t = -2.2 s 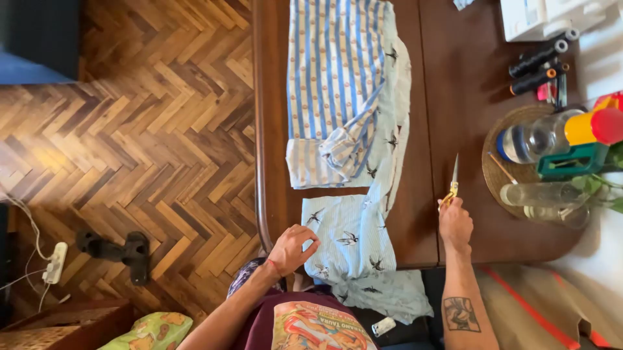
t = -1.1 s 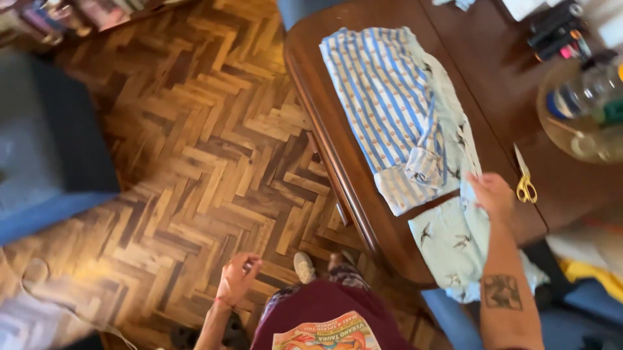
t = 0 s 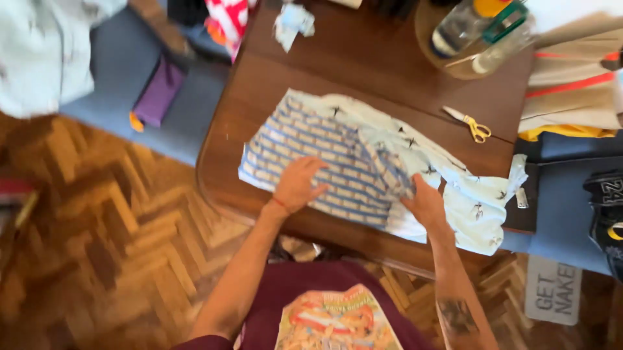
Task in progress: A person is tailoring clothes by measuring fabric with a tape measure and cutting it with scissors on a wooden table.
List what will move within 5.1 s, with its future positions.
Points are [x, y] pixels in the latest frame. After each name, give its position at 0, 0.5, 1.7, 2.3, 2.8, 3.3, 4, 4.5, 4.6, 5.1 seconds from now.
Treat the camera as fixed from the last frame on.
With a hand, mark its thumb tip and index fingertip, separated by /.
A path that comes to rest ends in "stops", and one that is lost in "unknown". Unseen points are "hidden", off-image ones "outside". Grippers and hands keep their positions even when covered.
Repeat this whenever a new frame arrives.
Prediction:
blue and white striped shirt: [331, 165] [318, 180] [339, 39] [336, 53] stops
light blue bird-print fabric: [419, 156] [419, 156] [419, 156] [354, 186] [352, 181] [347, 175] [344, 182] [343, 181] [343, 181] [344, 177]
left hand: [326, 186]/[326, 167] [293, 156]/[313, 138] [320, 58]/[322, 37] [295, 96]/[294, 86] [297, 89]/[295, 81] [274, 128]/[276, 123] [275, 119]/[273, 111] [279, 110]/[277, 102] stops
right hand: [398, 201]/[409, 187] [346, 178]/[355, 159] [410, 57]/[422, 39] [458, 166]/[460, 162] [457, 160]/[464, 162] [470, 188]/[469, 183] [451, 178]/[455, 170] [447, 178]/[449, 174] [446, 177]/[449, 173] [450, 170]/[455, 164]

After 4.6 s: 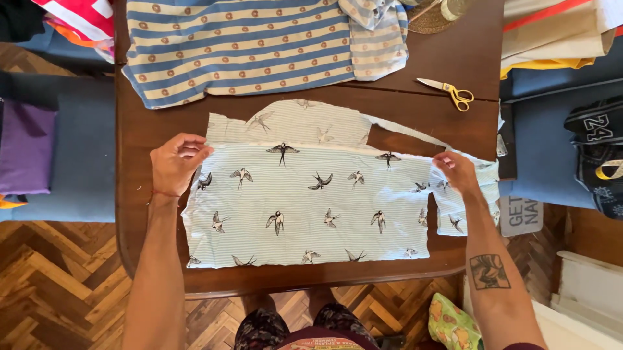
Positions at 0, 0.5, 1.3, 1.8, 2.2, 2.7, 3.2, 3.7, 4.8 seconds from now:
left hand: [211, 149]/[204, 139] [210, 145]/[204, 137] [307, 221]/[301, 188] [291, 228]/[281, 199] [238, 249]/[215, 226] [224, 259]/[201, 235] [211, 229]/[192, 208] [191, 232]/[175, 210] [171, 236]/[165, 221]
right hand: [432, 162]/[434, 156] [436, 156]/[441, 149] [412, 170]/[413, 164] [362, 186]/[383, 156] [219, 219]/[208, 200] [202, 212]/[193, 175] [208, 162]/[200, 145] [205, 152]/[196, 132] [271, 222]/[261, 203]

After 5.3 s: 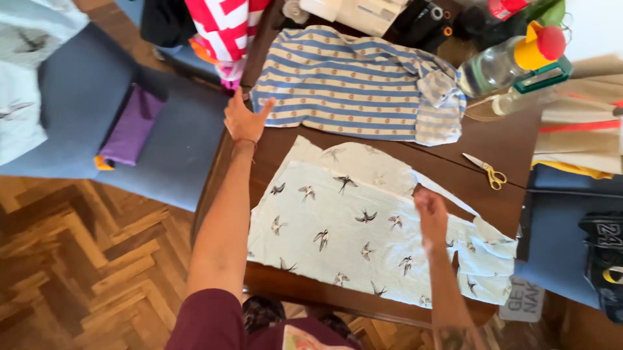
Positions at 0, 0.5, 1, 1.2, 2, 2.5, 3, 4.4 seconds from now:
blue and white striped shirt: [356, 86] [361, 79] [361, 76] [372, 80] [458, 194] [379, 234] [396, 246] [376, 246]
left hand: [273, 103]/[241, 87] [276, 98]/[263, 89] [275, 88]/[265, 85] [279, 69]/[269, 63] [316, 147]/[308, 118] [283, 224]/[273, 214] [289, 222]/[280, 209] [262, 245]/[242, 229]
right hand: [418, 199]/[421, 194] [448, 115]/[471, 123] [455, 99]/[461, 96] [477, 89]/[481, 86] [600, 233]/[602, 214] [438, 281]/[453, 273] [476, 285]/[488, 274] [438, 295]/[447, 293]

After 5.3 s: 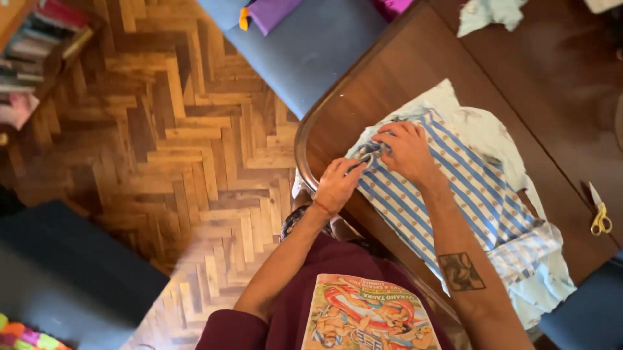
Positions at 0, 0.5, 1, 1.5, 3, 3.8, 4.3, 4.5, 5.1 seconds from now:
blue and white striped shirt: [453, 199] [426, 189] [425, 188] [430, 188] [440, 190] [456, 211] [475, 231] [476, 231] [484, 240]
left hand: [361, 175]/[366, 165] [355, 171]/[360, 170] [353, 168]/[346, 166] [350, 167]/[341, 163] [349, 166]/[340, 156] [367, 184]/[379, 175] [477, 288]/[480, 271] [506, 292]/[524, 266] [538, 282]/[542, 264]
right hand: [384, 155]/[377, 143] [376, 154]/[370, 142] [370, 157]/[373, 145] [373, 149]/[372, 144] [471, 170]/[478, 162] [480, 300]/[487, 310] [489, 300]/[499, 303] [472, 288]/[488, 287] [484, 306]/[487, 308]

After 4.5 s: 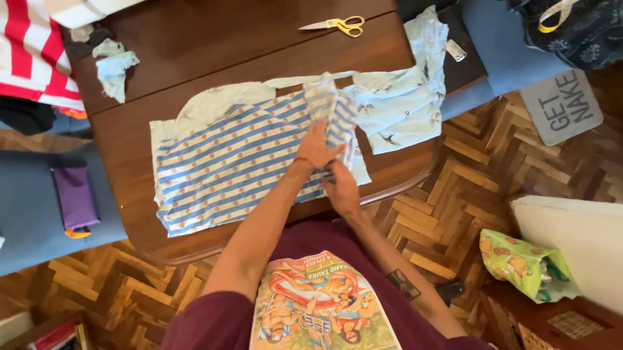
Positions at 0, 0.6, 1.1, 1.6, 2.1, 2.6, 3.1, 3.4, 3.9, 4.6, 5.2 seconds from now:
blue and white striped shirt: [258, 157] [274, 152] [267, 148] [267, 152] [268, 159] [278, 158] [277, 156] [276, 156] [267, 151] [260, 159] [267, 160]
left hand: [347, 147]/[329, 121] [347, 116]/[336, 104] [305, 183]/[295, 163] [298, 179]/[308, 154] [318, 118]/[323, 119] [343, 114]/[343, 111] [332, 108]/[339, 107] [338, 101]/[341, 99] [329, 129]/[325, 112] [273, 198]/[264, 177] [233, 179]/[205, 157]
right hand: [322, 179]/[324, 166] [366, 169]/[375, 165] [348, 163]/[355, 157] [348, 161]/[345, 153] [346, 168]/[344, 163] [358, 176]/[367, 170] [358, 173]/[368, 168] [364, 172]/[367, 173] [361, 173]/[367, 172] [350, 100]/[359, 88] [333, 88]/[336, 81]

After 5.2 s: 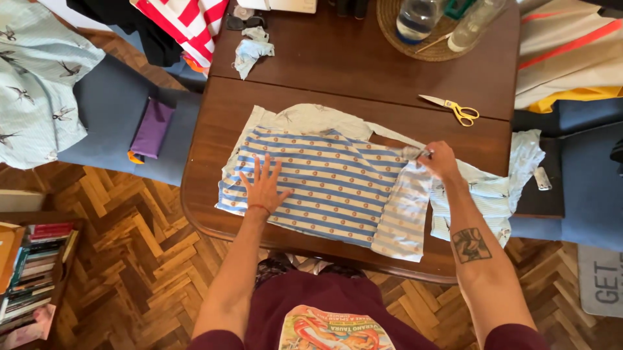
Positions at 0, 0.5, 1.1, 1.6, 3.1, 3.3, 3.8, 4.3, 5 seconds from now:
gold-handled scissors: [453, 108] [453, 108] [453, 108] [453, 108] [453, 108] [453, 109] [437, 108] [442, 91] [207, 257]
blue and white striped shirt: [326, 190] [328, 188] [314, 189] [272, 183] [266, 181] stops
left hand: [292, 191]/[281, 161] [288, 190]/[274, 159] [270, 204]/[261, 193] [232, 207]/[223, 205] [206, 205]/[203, 203] [209, 204]/[206, 203] [202, 205]/[206, 205] [202, 203]/[206, 200] [208, 206]/[213, 201]
right hand: [416, 160]/[421, 155] [432, 148]/[444, 142] [350, 156]/[351, 142] [234, 177]/[229, 168] [480, 119]/[480, 113] [482, 126]/[475, 118] [465, 131]/[471, 116] [462, 107]/[471, 104] [214, 274]/[217, 279]

